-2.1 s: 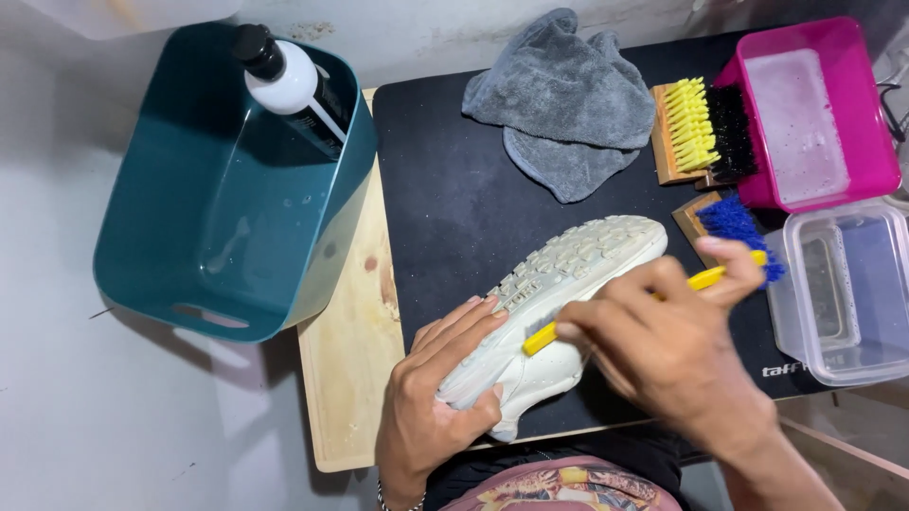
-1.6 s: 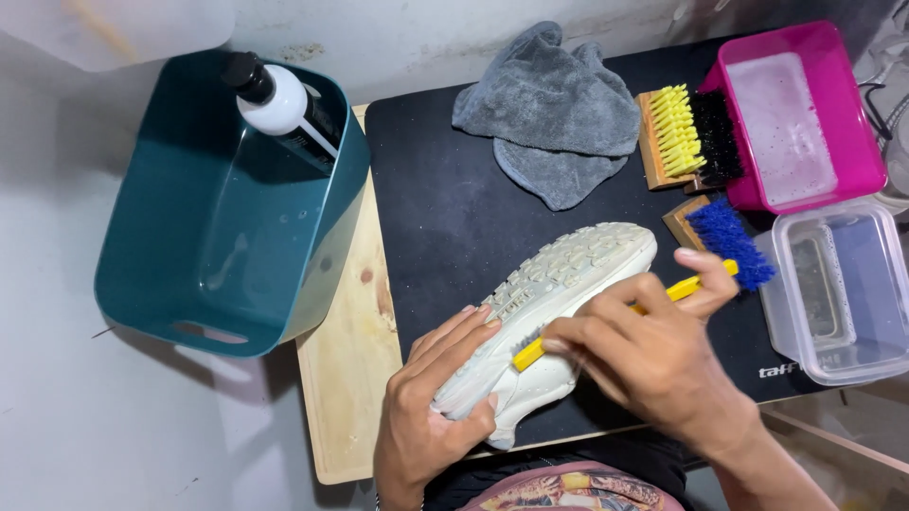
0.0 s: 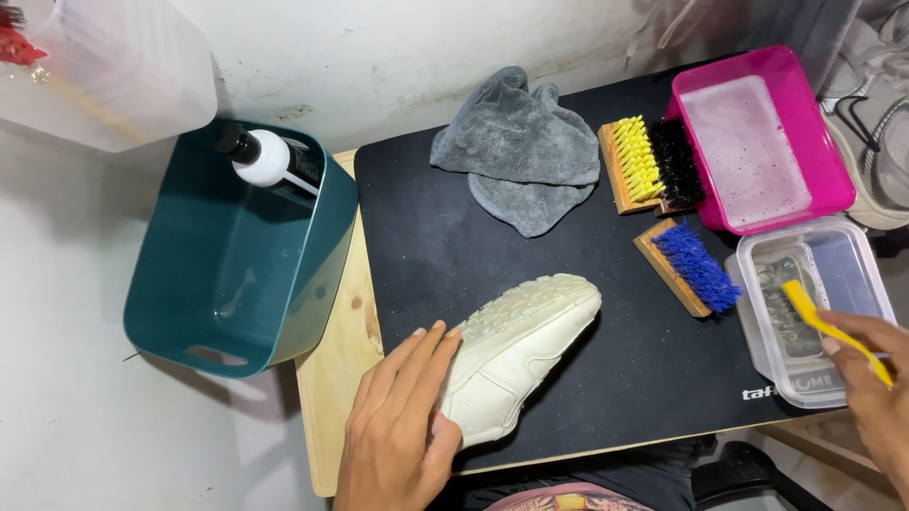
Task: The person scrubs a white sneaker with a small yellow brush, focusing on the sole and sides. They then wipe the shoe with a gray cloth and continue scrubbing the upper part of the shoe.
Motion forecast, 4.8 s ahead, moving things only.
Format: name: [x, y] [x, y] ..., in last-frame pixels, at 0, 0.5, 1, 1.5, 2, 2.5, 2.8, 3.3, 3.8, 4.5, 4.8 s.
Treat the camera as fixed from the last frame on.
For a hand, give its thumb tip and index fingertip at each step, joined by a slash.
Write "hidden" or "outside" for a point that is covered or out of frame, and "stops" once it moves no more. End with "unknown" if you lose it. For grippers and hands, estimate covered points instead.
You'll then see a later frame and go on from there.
white sneaker: [494, 366] [494, 367] [497, 359] [501, 360] [509, 354] stops
small yellow brush: [838, 332] [870, 312] [804, 303] [716, 292] [659, 293] [632, 311] [686, 290] [603, 334] [650, 303] [607, 335] [601, 343]
left hand: [432, 417]/[453, 339] [437, 383]/[451, 330] [533, 398]/[441, 315] [535, 395]/[466, 330] [538, 386]/[474, 330] [536, 384]/[477, 335] [535, 382]/[476, 337] [547, 376]/[489, 324] [544, 392]/[488, 319] [530, 388]/[494, 328] [531, 387]/[495, 328]
right hand: [835, 337]/[822, 308] [873, 310]/[859, 290] unknown

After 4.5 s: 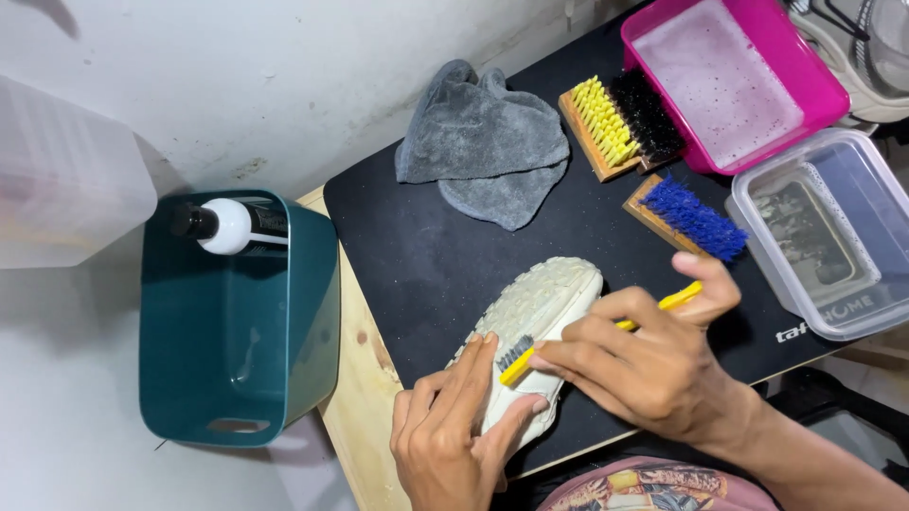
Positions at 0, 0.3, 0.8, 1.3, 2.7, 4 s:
small yellow brush: [601, 331] [597, 340] [660, 286] [627, 316] [624, 302] [648, 289]
right hand: [543, 346]/[548, 346] [538, 350]/[547, 352] [583, 304]/[589, 310] [557, 326]/[571, 335] [553, 314]/[567, 323] [567, 304]/[594, 316]

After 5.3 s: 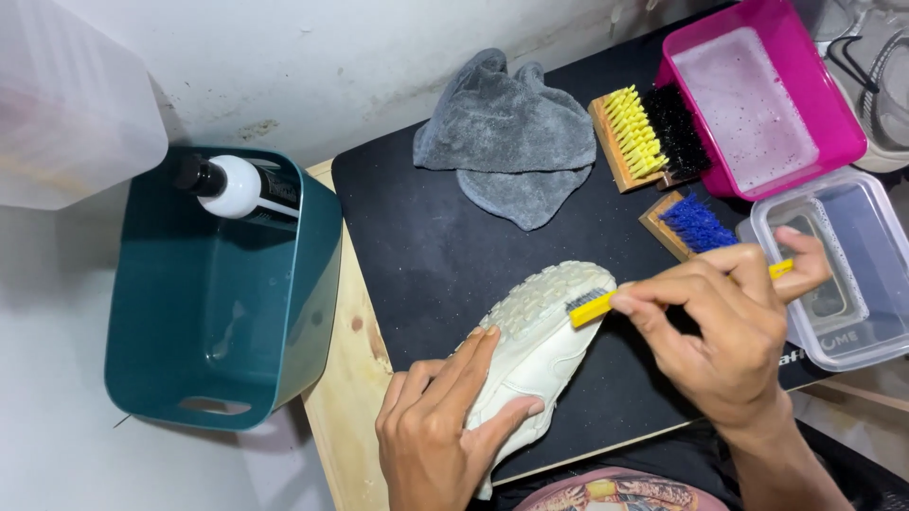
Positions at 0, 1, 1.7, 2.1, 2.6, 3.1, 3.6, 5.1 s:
small yellow brush: [682, 291] [692, 291] [622, 316] [623, 308] [657, 300] [634, 340] [646, 327] [650, 310]
left hand: [537, 394]/[493, 336] [546, 406]/[513, 295] [547, 397]/[545, 300] [536, 402]/[524, 294] [537, 401]/[523, 297] [537, 401]/[525, 298] [538, 402]/[535, 298] [533, 397]/[536, 306]
right hand: [613, 292]/[622, 300] [631, 285]/[642, 301] [565, 326]/[577, 333] [549, 318]/[562, 324] [573, 307]/[591, 321] [557, 342]/[561, 342] [575, 330]/[581, 334] [589, 325]/[588, 325]

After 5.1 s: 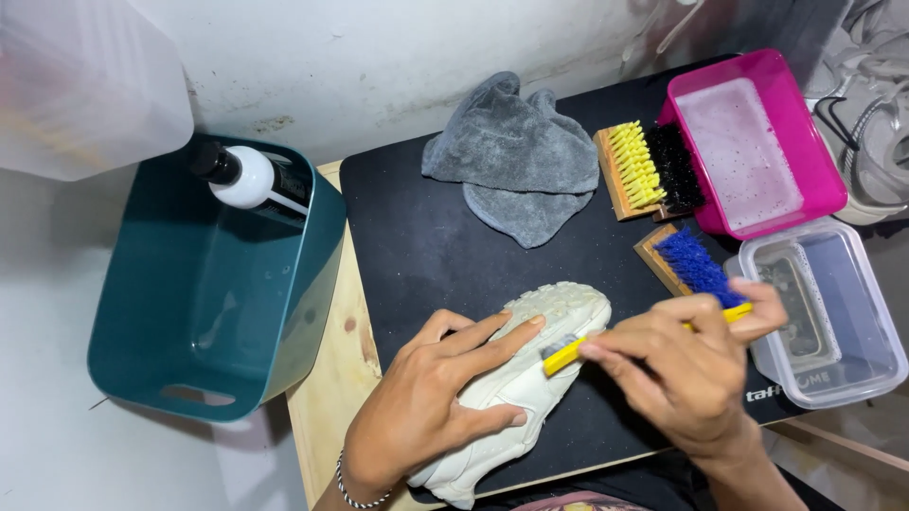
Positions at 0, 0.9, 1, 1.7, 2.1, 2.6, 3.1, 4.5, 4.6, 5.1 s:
small yellow brush: [648, 335] [676, 311] [658, 322] [669, 317] [645, 352] [650, 339] [619, 347] [671, 299] [618, 324] [634, 320]
right hand: [588, 345]/[587, 345] [606, 312]/[619, 320] [597, 318]/[603, 327] [590, 321]/[603, 331] [573, 354]/[576, 355] [588, 335]/[599, 344] [560, 347]/[570, 355] [594, 307]/[606, 319] [561, 332]/[572, 342] [567, 330]/[580, 343]

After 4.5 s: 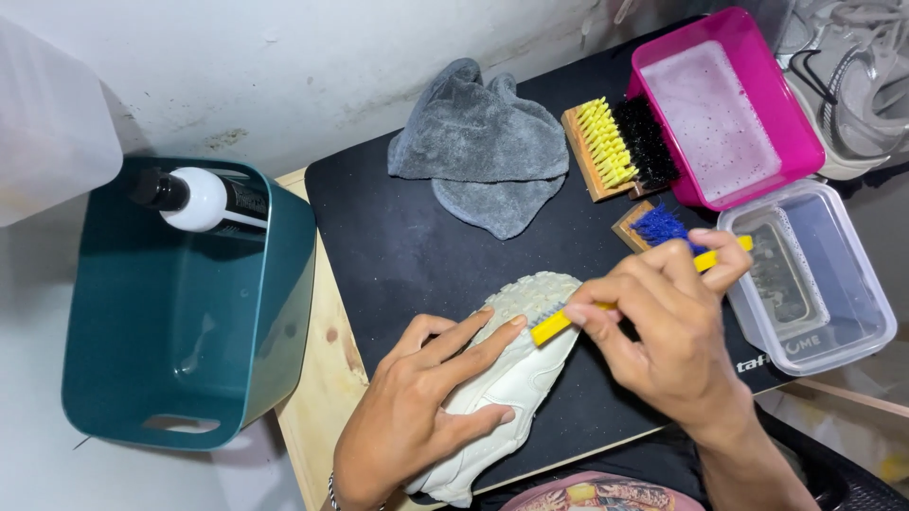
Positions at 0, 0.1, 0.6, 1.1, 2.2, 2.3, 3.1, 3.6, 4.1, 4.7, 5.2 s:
white sneaker: [497, 386] [498, 386] [498, 386] [501, 384] [502, 392] [509, 390] [472, 400] [480, 401] [484, 400] [476, 401] [475, 403]
small yellow brush: [642, 288] [590, 318] [606, 312] [658, 278] [655, 297] [653, 295] [624, 300] [610, 313] [635, 269] [593, 302] [613, 275]
left hand: [512, 407]/[520, 323] [514, 409]/[519, 323] [512, 407]/[515, 321] [510, 407]/[514, 316] [520, 416]/[531, 264] [541, 410]/[541, 264] [502, 401]/[518, 305] [506, 386]/[524, 312] [498, 381]/[518, 311] [493, 379]/[511, 307] [491, 376]/[511, 307]
right hand: [564, 303]/[579, 313] [533, 332]/[546, 340] [538, 330]/[555, 340] [582, 290]/[602, 303] [623, 287]/[615, 284] [616, 289]/[607, 287] [580, 309]/[582, 316] [561, 320]/[558, 327] [577, 281]/[571, 299] [545, 307]/[547, 322] [560, 282]/[564, 304]

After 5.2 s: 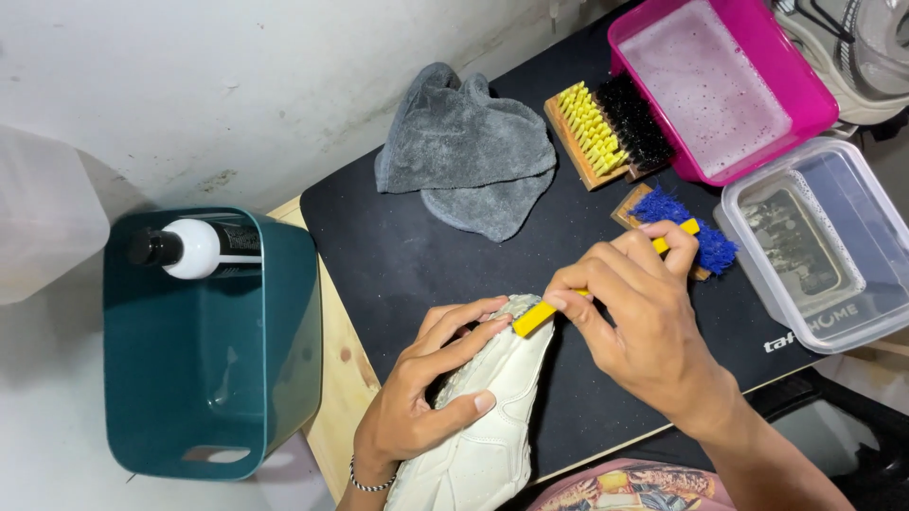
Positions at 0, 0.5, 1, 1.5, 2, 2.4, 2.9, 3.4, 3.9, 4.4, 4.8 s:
small yellow brush: [605, 275] [580, 302] [616, 273] [643, 288] [605, 333] [612, 330] [615, 338] [587, 370] [614, 318] [592, 377] [565, 404]
left hand: [491, 389]/[507, 317] [493, 394]/[510, 322] [494, 392]/[510, 320] [491, 395]/[509, 322] [503, 394]/[512, 315] [509, 393]/[513, 317] [507, 392]/[512, 314] [506, 391]/[511, 314] [509, 390]/[512, 314] [511, 417]/[513, 314] [519, 425]/[512, 313]
right hand: [549, 290]/[559, 309] [532, 317]/[543, 324] [554, 295]/[566, 304] [583, 284]/[596, 285] [551, 324]/[564, 331] [552, 327]/[565, 332] [565, 320]/[574, 320] [532, 362]/[544, 363] [557, 321]/[566, 320] [534, 368]/[546, 368] [532, 405]/[532, 396]

